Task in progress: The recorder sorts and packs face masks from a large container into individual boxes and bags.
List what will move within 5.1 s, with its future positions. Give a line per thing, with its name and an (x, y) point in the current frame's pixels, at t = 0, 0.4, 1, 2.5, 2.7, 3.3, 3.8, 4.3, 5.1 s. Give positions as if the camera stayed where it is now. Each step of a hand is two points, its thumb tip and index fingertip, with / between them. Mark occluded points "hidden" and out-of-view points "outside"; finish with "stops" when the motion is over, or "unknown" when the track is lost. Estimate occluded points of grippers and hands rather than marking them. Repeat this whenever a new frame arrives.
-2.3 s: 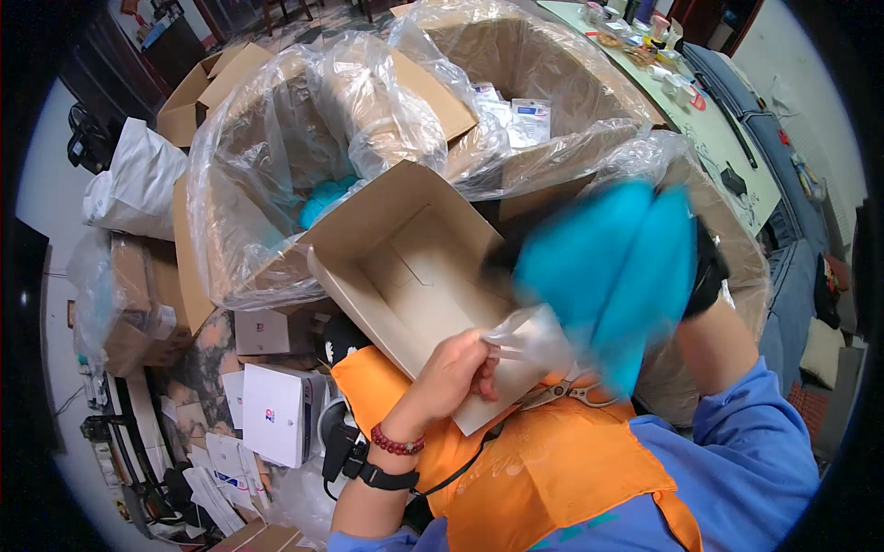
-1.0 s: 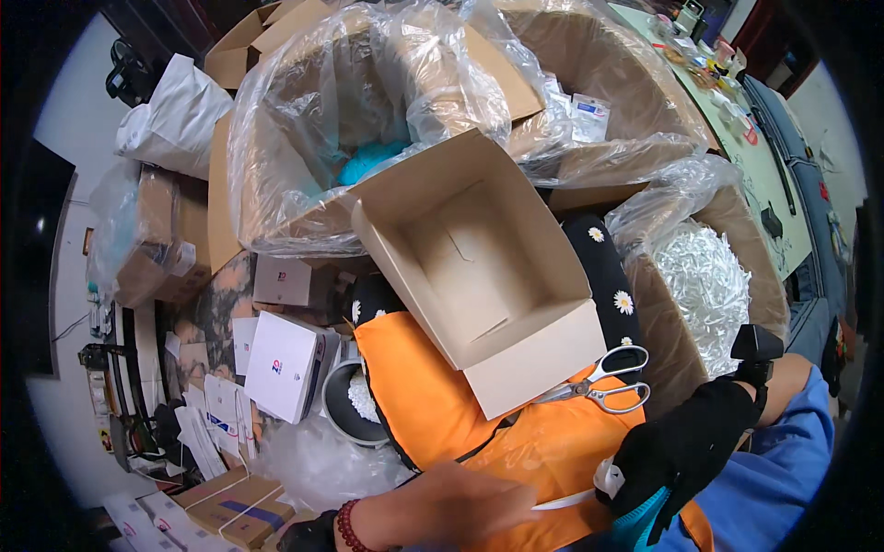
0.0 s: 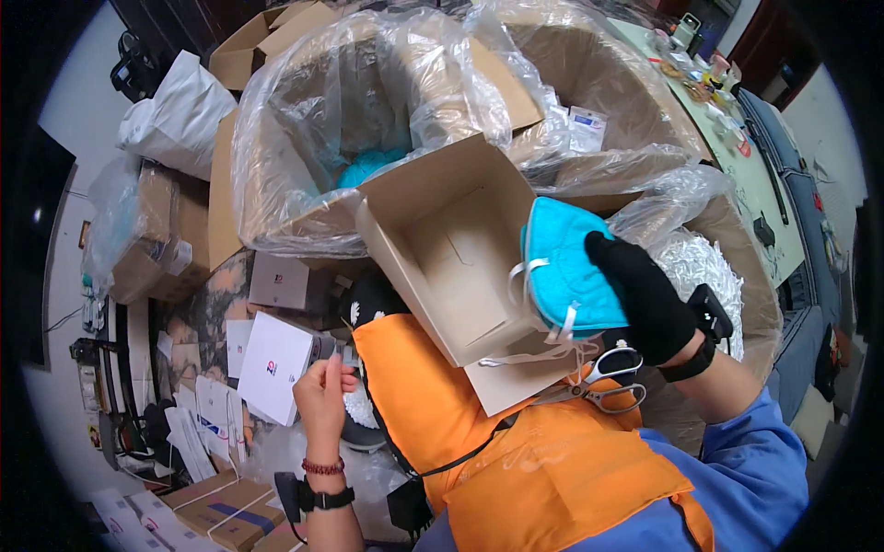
stack of teal face masks: (569, 269) (556, 276) (532, 369) (494, 345) (478, 343) (480, 363) (509, 325) (520, 339) (392, 284)
bunch of white mask straps: (539, 310) (514, 294) (524, 317) (509, 284) (510, 279) (512, 268) (531, 273) (542, 225) (591, 304)
left hand: (342, 361)/(352, 373) (522, 308)/(543, 300) (519, 355)/(523, 335) (482, 254)/(463, 282) (484, 259)/(467, 283) (452, 242)/(500, 307) (491, 269)/(489, 265) (507, 258)/(501, 269) (345, 202)/(358, 244)
right hand: (597, 237)/(560, 241) (581, 255)/(569, 260) (569, 304)/(561, 228) (505, 320)/(498, 291) (514, 357)/(499, 334) (497, 298)/(491, 267) (547, 295)/(536, 277) (535, 302)/(535, 282) (591, 313)/(586, 312)

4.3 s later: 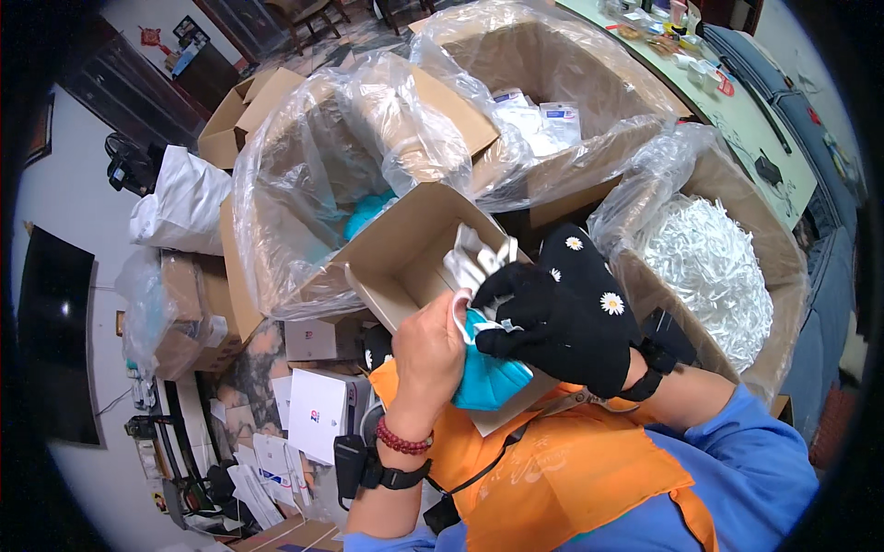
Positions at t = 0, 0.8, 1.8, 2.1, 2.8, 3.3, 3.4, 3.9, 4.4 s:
stack of teal face masks: (486, 370) (375, 339) hidden hidden hidden hidden hidden hidden hidden
bunch of white mask straps: (478, 265) (531, 333) hidden hidden hidden hidden hidden hidden hidden
empty white cardboard mask box: (425, 259) (425, 259) (425, 259) (425, 259) (455, 314) (407, 316) (394, 295) (424, 207) (271, 361)
left hand: (464, 298)/(466, 306) (318, 281)/(339, 312) (354, 230)/(323, 208) (402, 348)/(355, 326) (392, 376)/(351, 334) (334, 336)/(290, 307) (316, 337)/(249, 324) (439, 338)/(371, 298) (213, 433)/(217, 421)
right hand: (484, 339)/(484, 318) (532, 343)/(528, 342) (743, 251)/(758, 257) (760, 243)/(770, 239) (661, 244)/(664, 172) (515, 319)/(513, 296) (483, 300)/(481, 284) (480, 338)/(463, 309) (473, 305)/(455, 272)

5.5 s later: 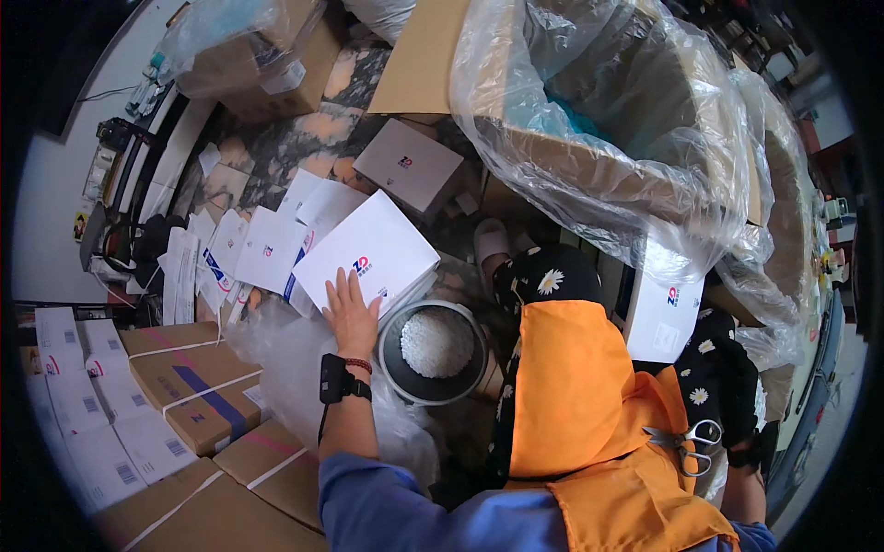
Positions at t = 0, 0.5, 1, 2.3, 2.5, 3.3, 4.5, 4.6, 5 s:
white box of mask packets: (369, 259) (364, 250) (351, 287) (634, 261) (638, 271) (661, 268) (659, 266) (657, 266) (646, 267)
left hand: (382, 306)/(351, 272) (342, 300)/(334, 271) (275, 310)/(274, 295) (720, 346)/(741, 303) (719, 350)/(744, 323) (729, 321)/(733, 298) (720, 283)/(737, 251) (716, 267)/(734, 237) (735, 272)/(739, 248)
right hand: (718, 364)/(717, 340) (711, 375)/(709, 355) (707, 371)/(704, 351) (720, 343)/(720, 328) (735, 353)/(741, 334) (737, 329)/(740, 311) (757, 293)/(757, 272) (754, 287)/(756, 266) (740, 322)/(744, 303)

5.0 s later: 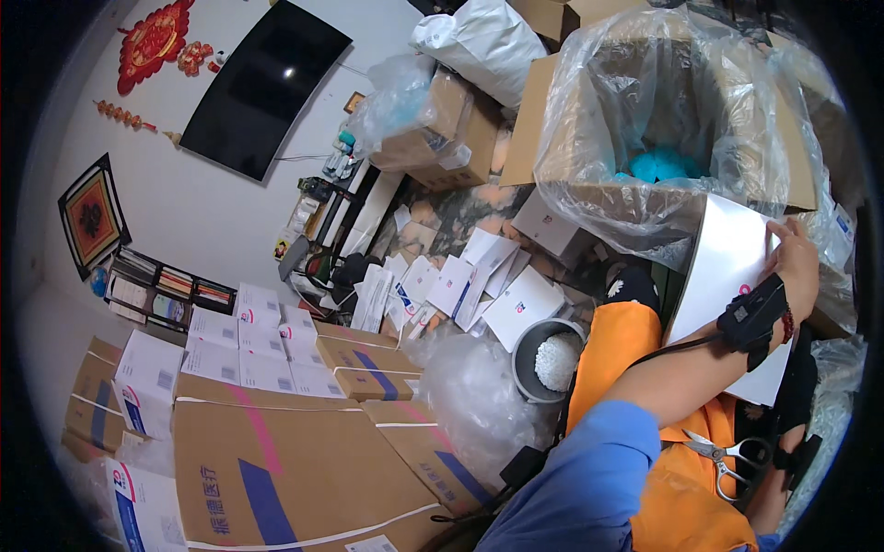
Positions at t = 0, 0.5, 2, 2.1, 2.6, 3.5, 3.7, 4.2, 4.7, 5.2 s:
white box of mask packets: (732, 290) (749, 292) (739, 299) (739, 298) (751, 291) (766, 297) (754, 292) (760, 296) stops
small white paper slip: hidden hidden hidden hidden hidden (737, 374) (737, 374) (733, 359) (715, 383) hidden
stack of sealed mask packets: hidden (747, 307) (747, 307) (747, 307) (747, 307) (747, 307) (747, 307) (745, 305) (751, 307) (769, 278)
left hand: (790, 268)/(795, 243) (620, 190)/(624, 142) (731, 183)/(719, 181) (732, 180)/(719, 182) (724, 202)/(723, 194) (688, 415)/(704, 394) (690, 393)/(694, 391) (689, 367)/(717, 307) (685, 352)/(717, 306) (717, 281)/(732, 237)
right hand: (791, 317)/(796, 297) (779, 374)/(788, 354) (767, 383)/(776, 367) (770, 380)/(779, 363) (724, 387)/(725, 363) (708, 447)/(713, 427) (722, 420)/(728, 412) (735, 379)/(751, 345) (724, 404)/(740, 377) (852, 301)/(855, 285)

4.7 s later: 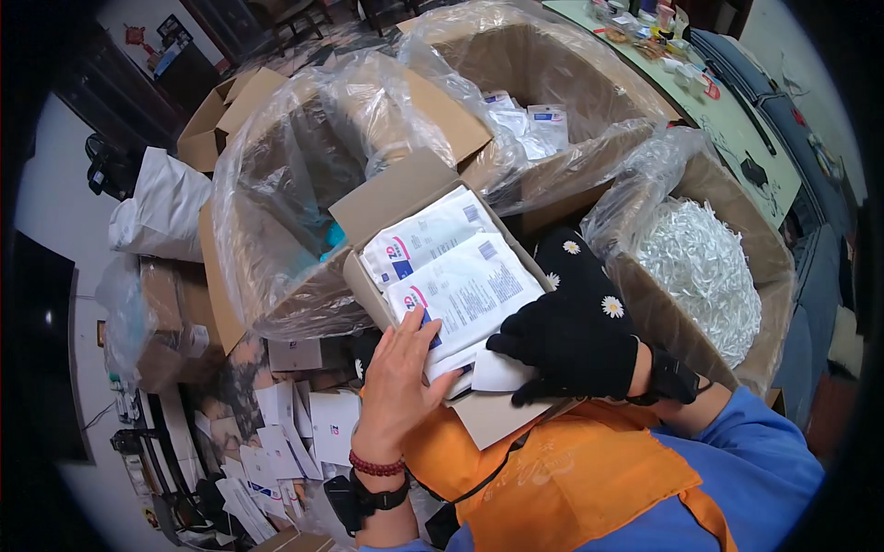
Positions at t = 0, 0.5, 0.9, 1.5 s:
stack of sealed mask packets: (463, 294) (451, 261) (444, 256) (456, 306)
left hand: (450, 375)/(436, 321) (412, 307)/(385, 267) (414, 297)/(384, 267) (418, 315)/(408, 309)
right hand: (523, 378)/(513, 347) (577, 164)/(570, 149) (638, 119)/(624, 100) (452, 284)/(442, 259)

